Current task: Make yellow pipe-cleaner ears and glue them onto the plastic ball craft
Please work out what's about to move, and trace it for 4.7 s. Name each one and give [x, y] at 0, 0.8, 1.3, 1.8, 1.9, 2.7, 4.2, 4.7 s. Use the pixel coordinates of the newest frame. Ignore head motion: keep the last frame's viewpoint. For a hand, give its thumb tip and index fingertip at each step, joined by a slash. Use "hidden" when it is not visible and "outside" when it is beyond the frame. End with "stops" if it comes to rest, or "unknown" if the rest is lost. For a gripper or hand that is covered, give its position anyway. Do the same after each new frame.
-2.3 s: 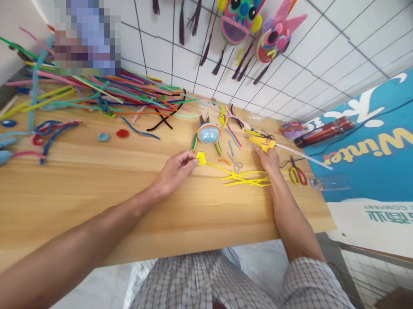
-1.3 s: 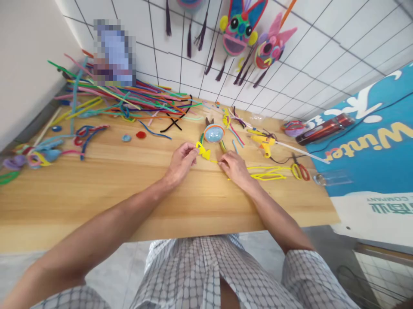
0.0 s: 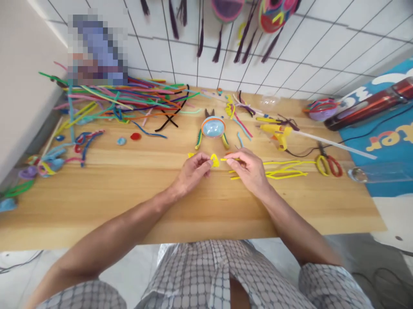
yellow pipe cleaner with folded end: [216, 160] [217, 165] [218, 166] stops
left hand: [216, 161]/[210, 164] [217, 166]/[213, 169] [217, 167]/[213, 170] [215, 167]/[213, 171] [215, 168]/[213, 170] [216, 166]/[213, 170] [219, 174]/[216, 174] [218, 172]/[215, 174]
right hand: [227, 160]/[224, 161] [225, 164]/[225, 169] [226, 165]/[225, 169] [226, 166]/[225, 169] [226, 166]/[225, 170] [225, 165]/[224, 169] [223, 169]/[222, 173] [222, 169]/[221, 173]

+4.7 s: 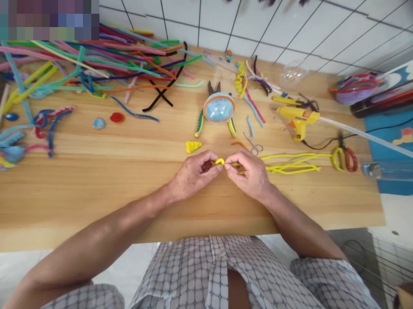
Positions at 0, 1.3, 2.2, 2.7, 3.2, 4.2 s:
left hand: [223, 167]/[218, 168] [219, 168]/[218, 156] [224, 170]/[221, 166] [225, 171]/[221, 161] [214, 154]/[212, 159] [216, 156]/[214, 161]

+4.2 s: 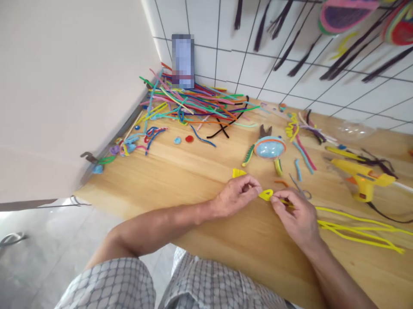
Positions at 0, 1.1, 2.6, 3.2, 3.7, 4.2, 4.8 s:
left hand: [262, 189]/[257, 193] [261, 189]/[257, 192] [243, 194]/[238, 191] [246, 198]/[242, 196] [243, 191]/[243, 194] [241, 187]/[237, 189] [245, 183]/[240, 182]

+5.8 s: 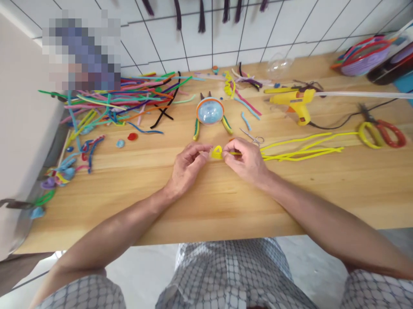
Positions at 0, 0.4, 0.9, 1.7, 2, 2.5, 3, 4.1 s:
yellow pipe cleaner with folded end: [217, 154] [218, 152] [220, 152] [221, 152] [221, 152] [219, 156] [215, 162] [214, 164]
left hand: [207, 153]/[212, 150] [207, 154]/[212, 150] [210, 164]/[221, 147] [210, 167]/[223, 150] [211, 169]/[221, 151] [213, 162]/[212, 150] [220, 170]/[212, 160] [217, 169]/[213, 163]
right hand: [224, 153]/[225, 156] [225, 153]/[226, 156] [222, 151]/[227, 156] [222, 151]/[228, 157] [222, 150]/[228, 156] [222, 156]/[226, 159] [221, 164]/[224, 166] [221, 165]/[223, 167]

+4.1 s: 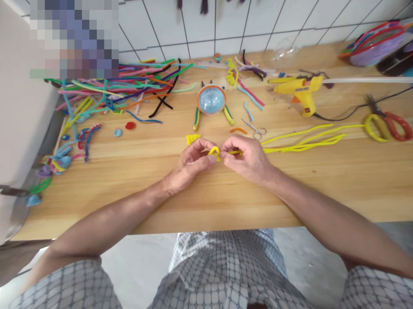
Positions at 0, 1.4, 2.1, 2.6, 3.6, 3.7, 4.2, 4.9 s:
left hand: [218, 157]/[213, 152] [220, 156]/[214, 156] [222, 157]/[214, 157] [220, 157]/[218, 155] [218, 155]/[216, 156] [218, 155]/[216, 157] [220, 156]/[216, 160] [213, 146]/[215, 147]

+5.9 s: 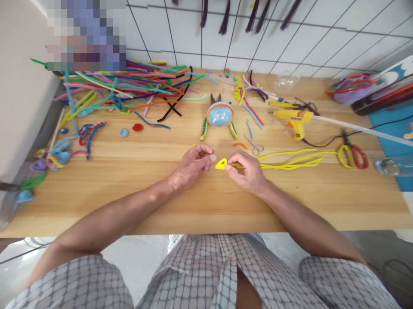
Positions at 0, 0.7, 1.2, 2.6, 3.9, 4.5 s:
left hand: [220, 158]/[210, 154] [218, 153]/[213, 153] [219, 153]/[214, 154] [215, 147]/[208, 154] [212, 141]/[209, 152] [214, 148]/[212, 150]

